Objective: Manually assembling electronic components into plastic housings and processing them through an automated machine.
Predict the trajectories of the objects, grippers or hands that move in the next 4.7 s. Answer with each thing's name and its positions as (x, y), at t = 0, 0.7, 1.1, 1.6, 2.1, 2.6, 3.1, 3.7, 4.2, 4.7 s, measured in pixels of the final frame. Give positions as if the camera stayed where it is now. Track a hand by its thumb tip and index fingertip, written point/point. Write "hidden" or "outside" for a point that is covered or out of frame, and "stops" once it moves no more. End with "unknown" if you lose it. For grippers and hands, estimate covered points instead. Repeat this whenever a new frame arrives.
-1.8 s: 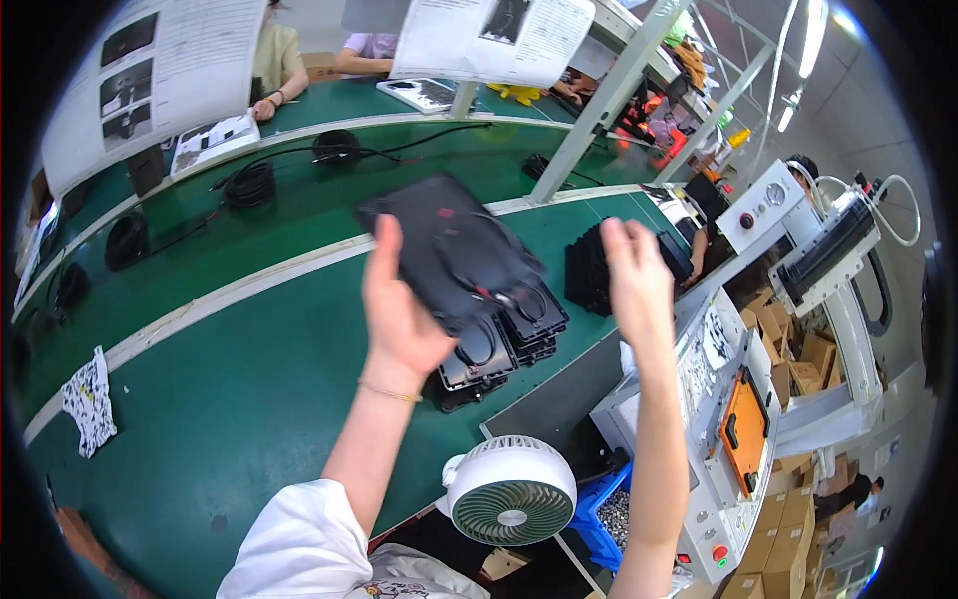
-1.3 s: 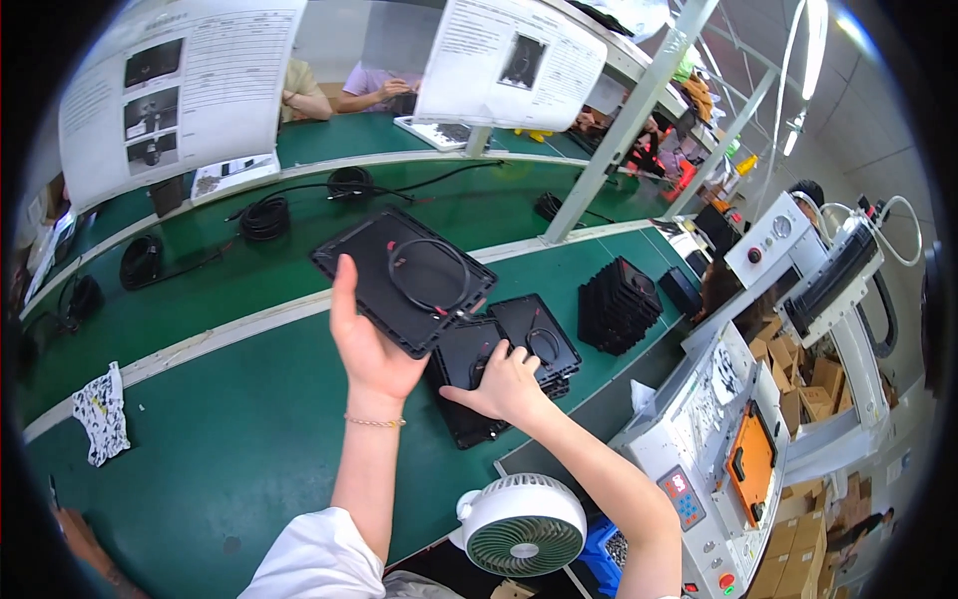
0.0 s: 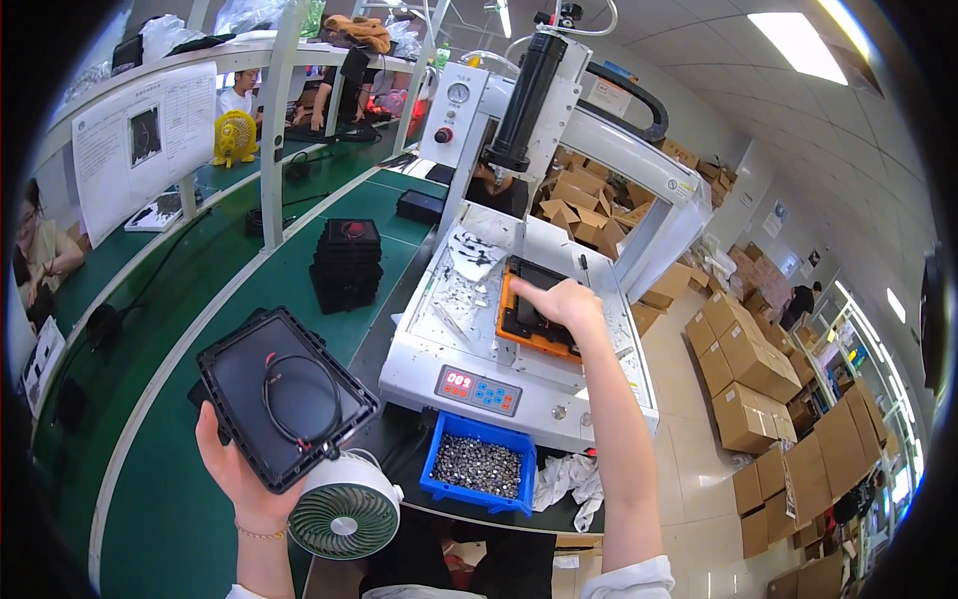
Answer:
black plastic housing with cable: (287, 397) (506, 468) (501, 506) (504, 510) (437, 448) (431, 461) (432, 474) (440, 476) (365, 503) outside
left hand: (202, 399)/(260, 363) (423, 453)/(504, 431) (456, 479)/(514, 486) (472, 508)/(523, 503) (393, 472)/(450, 404) (387, 466)/(459, 416) (402, 485)/(461, 433) (402, 474)/(466, 440) (239, 483)/(312, 432) unknown
right hand: (514, 284)/(562, 295) (611, 452)/(634, 429) (564, 483)/(556, 469) (576, 503)/(581, 493) (543, 596)/(557, 556) (484, 542)/(484, 534) (477, 540)/(475, 541) (481, 537)/(478, 532) (532, 534)/(496, 509) (516, 533)/(497, 532)

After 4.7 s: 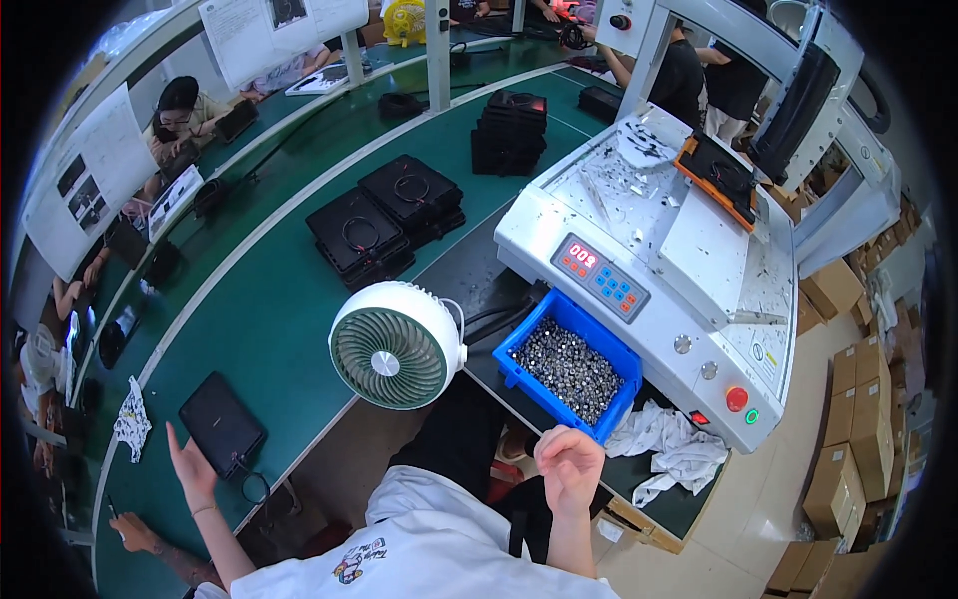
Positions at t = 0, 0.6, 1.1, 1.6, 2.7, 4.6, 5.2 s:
black plastic housing with cable: (410, 190) (410, 190) (410, 190) (408, 183) (505, 365) (556, 354) (553, 349)
left hand: (168, 421)/(206, 409) (319, 245)/(321, 264) (366, 198)/(349, 196) (366, 169)/(365, 168) (478, 254)/(502, 261) (552, 380)/(559, 358) (550, 378)/(560, 354)
right hand: (560, 465)/(544, 454) (594, 455)/(585, 461) (630, 425)/(628, 428) (596, 402)/(600, 386) (617, 426)/(616, 417) (562, 452)/(567, 439) (550, 464)/(562, 441)

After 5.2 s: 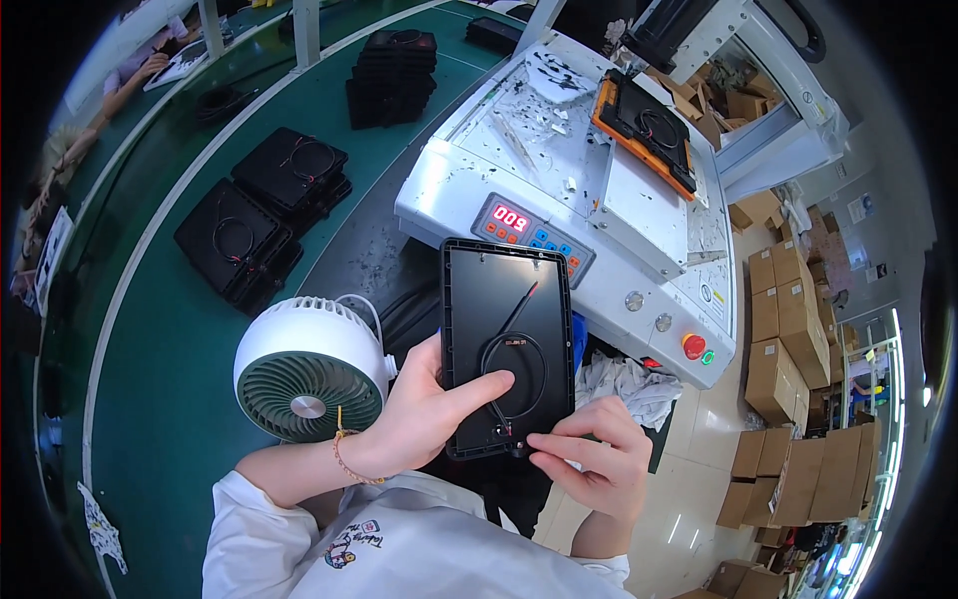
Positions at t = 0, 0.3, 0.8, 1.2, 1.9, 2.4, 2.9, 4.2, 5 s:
black plastic housing with cable: (648, 126) (648, 126) (648, 126) (648, 126) (651, 113) (469, 52) (513, 125) (540, 445) (519, 354)
black plastic housing with cable: (506, 347) (504, 348) (501, 340) (772, 359) (800, 278) (685, 154) (718, 159) stops
left hand: (505, 376)/(508, 343) (502, 374)/(504, 344) (504, 370)/(503, 324) (541, 195)/(510, 141) (694, 150)/(602, 66) (547, 88)/(441, 33) (538, 174)/(441, 49) (492, 361)/(583, 417) (492, 343)/(587, 353)
right hand: (525, 462)/(535, 440) (512, 459)/(528, 441) (494, 439)/(579, 307) (622, 394)/(725, 272) (716, 271)/(775, 263) (590, 137)/(681, 144) (666, 342)/(714, 330) (634, 426)/(631, 382) (624, 557)/(642, 551)

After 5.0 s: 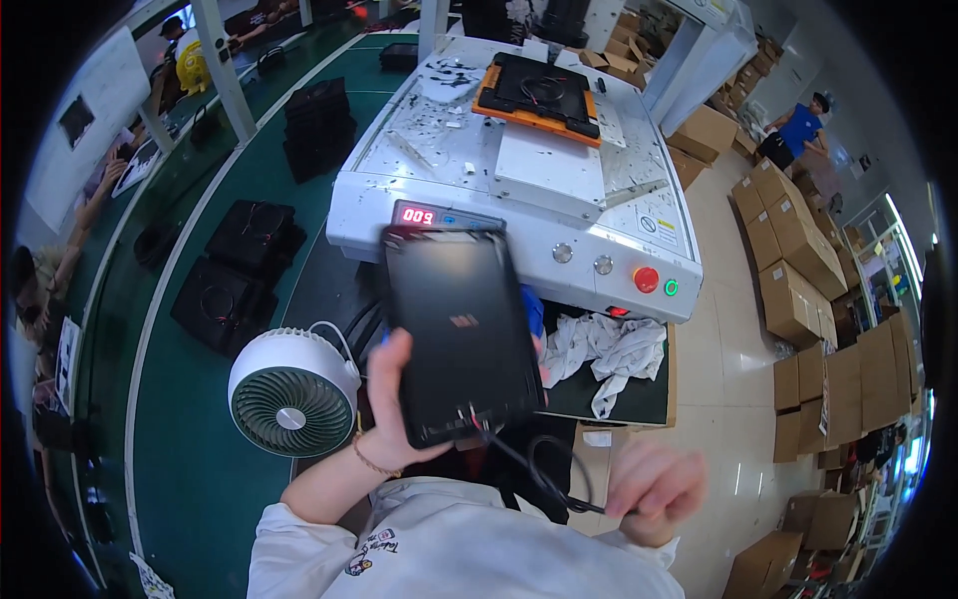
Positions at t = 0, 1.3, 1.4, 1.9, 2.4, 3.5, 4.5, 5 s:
black plastic housing with cable: (460, 332) (452, 345) (451, 344) (456, 354) (451, 352) (211, 588) hidden hidden
black plastic housing with cable: (250, 234) (250, 234) (250, 234) (250, 234) (250, 234) (250, 234) (253, 229) (192, 219)
left hand: (403, 321)/(514, 313) (404, 371)/(500, 308) (398, 367)/(502, 309) (400, 377)/(506, 319) (416, 398)/(510, 324) outside (209, 227)/(203, 237) (139, 229)/(159, 218)
right hand: (605, 512)/(623, 502) (498, 433)/(500, 437) (496, 430)/(498, 434) (505, 433)/(507, 429) (513, 440)/(512, 433) (542, 401)/(528, 405) (478, 340)/(481, 329) (498, 330)/(495, 315)

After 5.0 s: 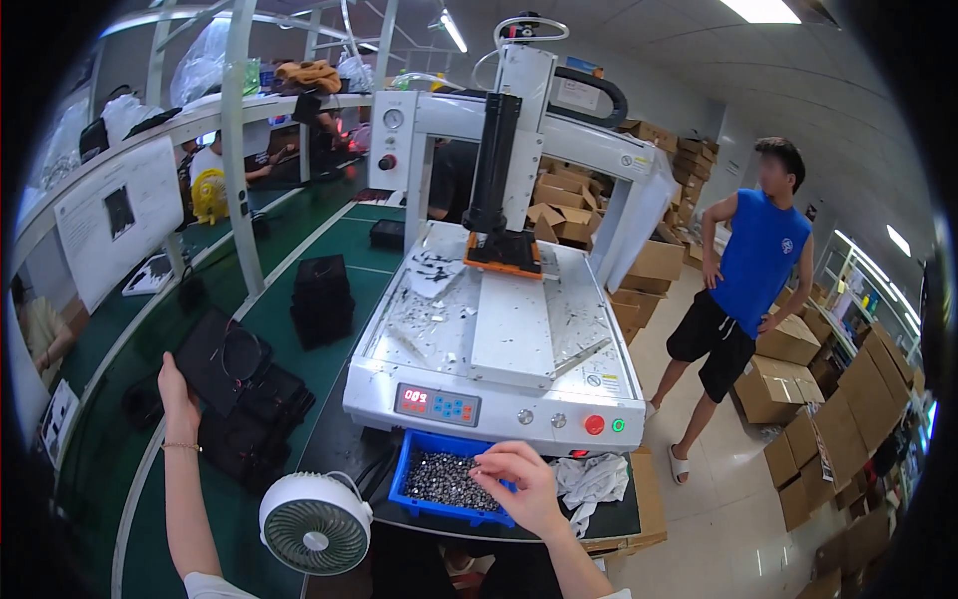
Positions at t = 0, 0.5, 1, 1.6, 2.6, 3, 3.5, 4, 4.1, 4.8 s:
black plastic housing with cable: (222, 359) (414, 470) (472, 475) (457, 469) (440, 469) (437, 482) (371, 438) (354, 417) (371, 442) (497, 441)
left hand: (166, 347)/(185, 345) (340, 388)/(375, 402) (455, 490)/(435, 448) (456, 497)/(430, 449) (448, 495)/(421, 447) (442, 496)/(418, 453) (380, 473)/(352, 426) (336, 478)/(301, 426) (364, 485)/(336, 431) (484, 416)/(481, 401)
right hand: (481, 476)/(478, 464) (500, 485)/(489, 485) (543, 488)/(545, 481) (510, 523)/(507, 513) (489, 544)/(483, 534) (483, 550)/(473, 542) (442, 567)/(442, 562) (442, 592)/(447, 592) (445, 593)/(450, 597) (503, 493)/(558, 386)

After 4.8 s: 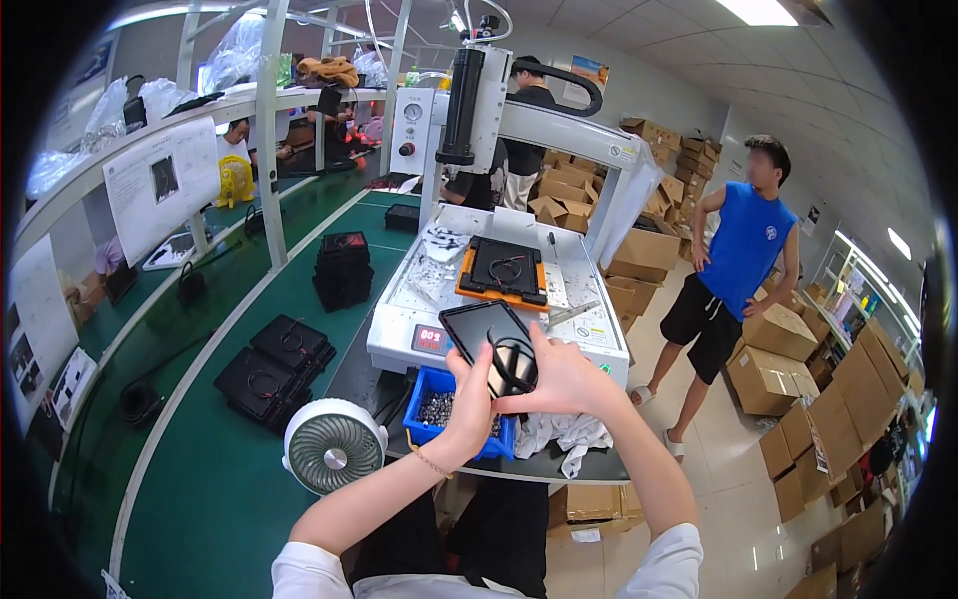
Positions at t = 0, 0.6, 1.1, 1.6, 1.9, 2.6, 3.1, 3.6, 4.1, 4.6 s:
black plastic housing with cable: (504, 270) (498, 269) (393, 247) (372, 290) (422, 312) (482, 446) (479, 463) (390, 394) (406, 424) (420, 432)
black plastic housing with cable: (491, 346) (605, 304) (501, 260) (491, 254) stops
left hand: (481, 341)/(478, 335) (536, 282)/(474, 247) (446, 252)/(381, 231) (396, 303)/(339, 264) (437, 341)/(383, 276) (420, 368)/(442, 386) (437, 427)/(501, 440) (355, 397)/(418, 366) (373, 427)/(430, 388) (397, 443)/(445, 402)
right hand: (497, 410)/(543, 327) (589, 339)/(636, 309) (468, 274)/(535, 248) (526, 307)/(560, 282) (570, 395)/(601, 372) (541, 417)/(537, 382) (499, 455)/(496, 441) (496, 508)/(505, 467) (468, 488)/(472, 491) (473, 490)/(477, 492)

